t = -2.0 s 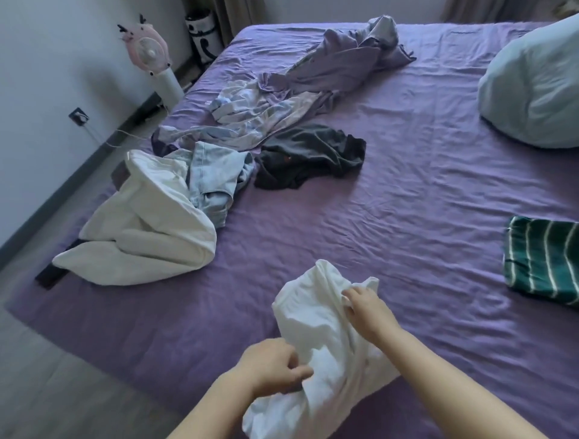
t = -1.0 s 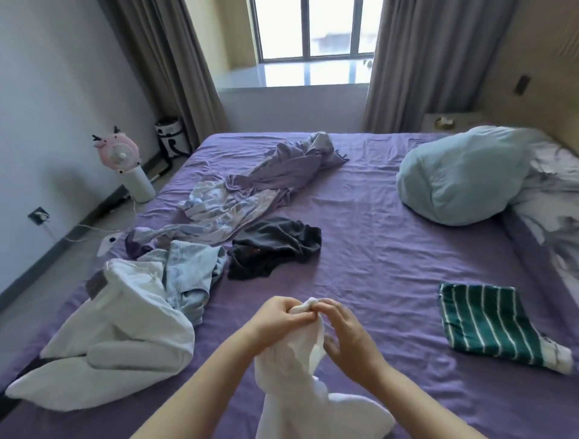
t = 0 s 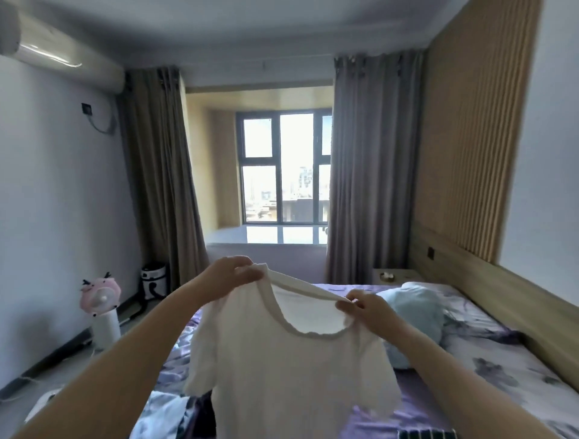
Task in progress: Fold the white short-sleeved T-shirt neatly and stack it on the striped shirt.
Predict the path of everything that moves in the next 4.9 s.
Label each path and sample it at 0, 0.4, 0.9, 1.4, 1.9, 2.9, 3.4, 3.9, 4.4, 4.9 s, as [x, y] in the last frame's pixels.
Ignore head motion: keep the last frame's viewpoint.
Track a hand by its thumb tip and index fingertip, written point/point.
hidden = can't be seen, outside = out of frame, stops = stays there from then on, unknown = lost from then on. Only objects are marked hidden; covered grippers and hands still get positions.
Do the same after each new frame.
white short-sleeved T-shirt: [285, 389] [311, 373] [327, 379] [335, 382] outside outside outside outside outside outside
left hand: [266, 272]/[252, 279] [253, 238]/[248, 257] [254, 233]/[255, 238] [269, 245]/[261, 254] [250, 316]/[227, 318] outside outside outside outside outside
right hand: [337, 302]/[348, 309] [346, 301]/[352, 290] [369, 290]/[361, 272] [396, 261]/[399, 272] [401, 321]/[430, 322] outside outside outside outside outside

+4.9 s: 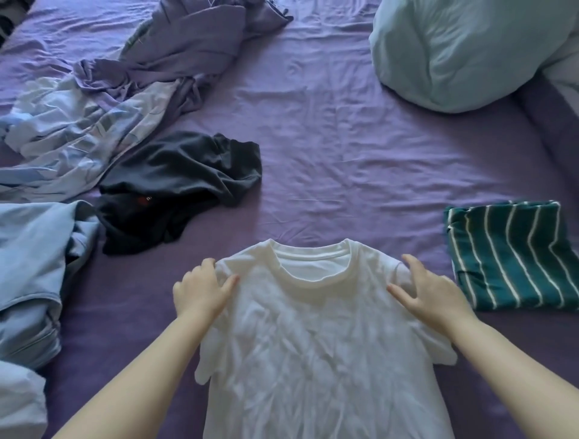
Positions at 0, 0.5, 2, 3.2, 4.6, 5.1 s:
white short-sleeved T-shirt: [321, 371] [323, 381] [331, 366] [327, 387] [318, 419] [316, 435]
left hand: [235, 272]/[213, 267] [222, 284]/[213, 279] [178, 279]/[178, 275] [262, 365]/[247, 349] outside outside
right hand: [389, 282]/[402, 252] [433, 304]/[422, 267] [219, 344]/[230, 309] [405, 371]/[404, 351] outside outside

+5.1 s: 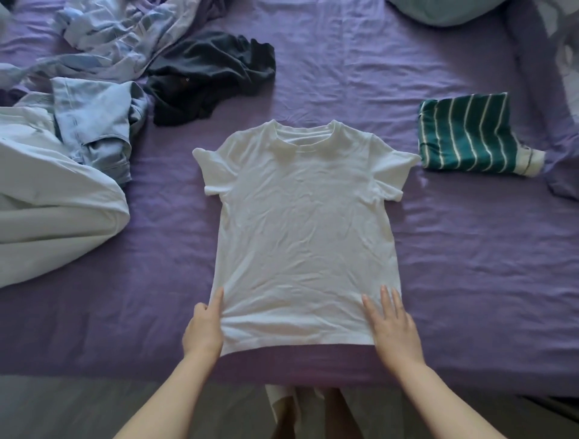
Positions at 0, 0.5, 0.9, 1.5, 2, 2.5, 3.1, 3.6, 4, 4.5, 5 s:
white short-sleeved T-shirt: [306, 235] [304, 240] [304, 240] [305, 199] [314, 205] [295, 210] [278, 210] [275, 202] [295, 203] [293, 225] [304, 233]
left hand: [235, 301]/[217, 313] [243, 297]/[251, 272] [332, 209]/[326, 191] [371, 166]/[371, 166] [340, 153]/[337, 143] [264, 182]/[269, 169] [212, 165]/[189, 143] [218, 171]/[205, 173] [250, 182]/[252, 181] [259, 181]/[255, 159] [265, 262]/[265, 238]
right hand: [388, 337]/[369, 300] [371, 342]/[364, 305] [370, 228]/[376, 208] [390, 149]/[385, 131] [353, 191]/[349, 179] [316, 198]/[322, 200] [218, 151]/[202, 132] [228, 149]/[213, 150] [248, 150]/[241, 139] [274, 193]/[274, 188] [319, 263]/[314, 255]

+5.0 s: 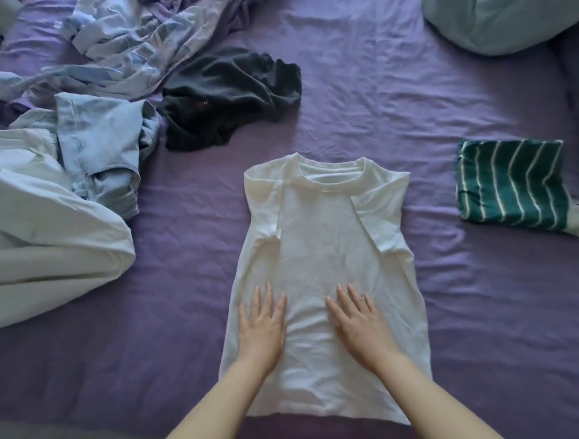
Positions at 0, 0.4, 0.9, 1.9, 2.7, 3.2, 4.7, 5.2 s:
white short-sleeved T-shirt: [321, 281] [321, 281] [321, 281] [325, 285] [331, 262] [326, 235] [323, 213] [323, 213]
left hand: [283, 319]/[283, 289] [262, 374]/[261, 335] [253, 382]/[239, 342] [281, 402]/[287, 398] [254, 258]/[260, 254] [246, 181]/[249, 187] [323, 198]/[308, 183] [389, 274]/[386, 252]
right hand: [342, 327]/[336, 311] [380, 425]/[359, 375] outside/[366, 386] [391, 403]/[385, 399] [412, 236]/[398, 228] [412, 168]/[404, 166] [335, 192]/[340, 179] [392, 191]/[385, 170]

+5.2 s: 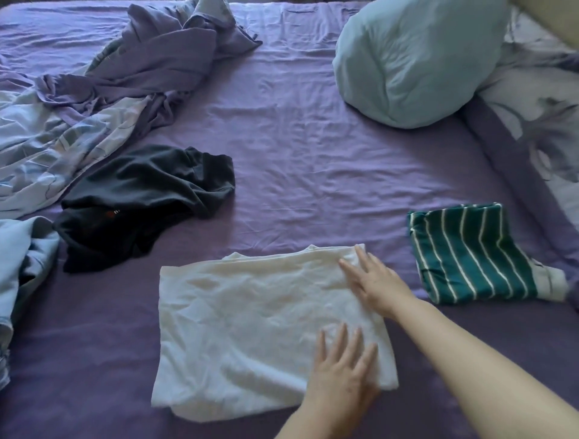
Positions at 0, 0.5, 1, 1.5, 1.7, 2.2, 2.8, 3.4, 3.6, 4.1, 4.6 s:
white short-sleeved T-shirt: [271, 330] [274, 331] [244, 330] [222, 352] [223, 350] [219, 346] [237, 333] [437, 286] [505, 276] [505, 246] [476, 248]
left hand: [371, 399]/[361, 358] [379, 378]/[379, 369] [250, 353]/[245, 310] [171, 387]/[160, 353] [195, 370]/[158, 342] [198, 366]/[184, 357] [200, 354]/[201, 325] [380, 251]/[355, 232] [435, 229]/[413, 218] [461, 223]/[441, 200] [470, 268]/[448, 244]
right hand: [352, 280]/[339, 255] [354, 280]/[369, 238] [298, 252]/[304, 220] [170, 307]/[181, 265] [193, 317]/[179, 295] [196, 304]/[189, 252] [257, 278]/[275, 267] [463, 241]/[489, 245] [525, 231]/[563, 236] [530, 229]/[540, 207] [474, 250]/[468, 237]

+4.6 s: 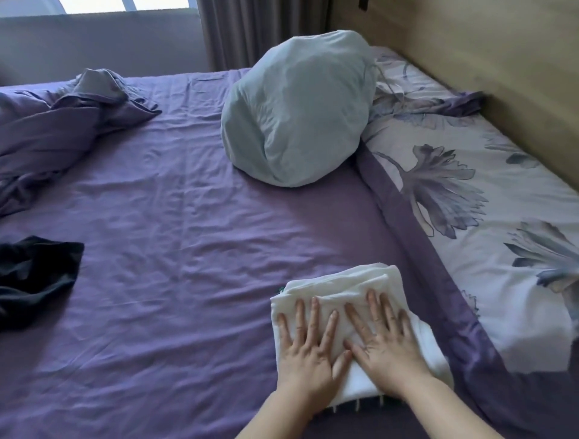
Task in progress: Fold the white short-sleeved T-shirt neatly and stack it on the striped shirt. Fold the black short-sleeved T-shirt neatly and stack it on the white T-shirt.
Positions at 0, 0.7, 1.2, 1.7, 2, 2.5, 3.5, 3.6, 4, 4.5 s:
black short-sleeved T-shirt: [34, 279] [34, 279] [34, 279] [19, 297] outside outside hidden hidden hidden hidden
left hand: [346, 359]/[330, 324] [92, 397]/[99, 351] outside outside outside outside unknown
right hand: [348, 334]/[353, 312] [169, 360]/[187, 319] outside outside outside outside unknown

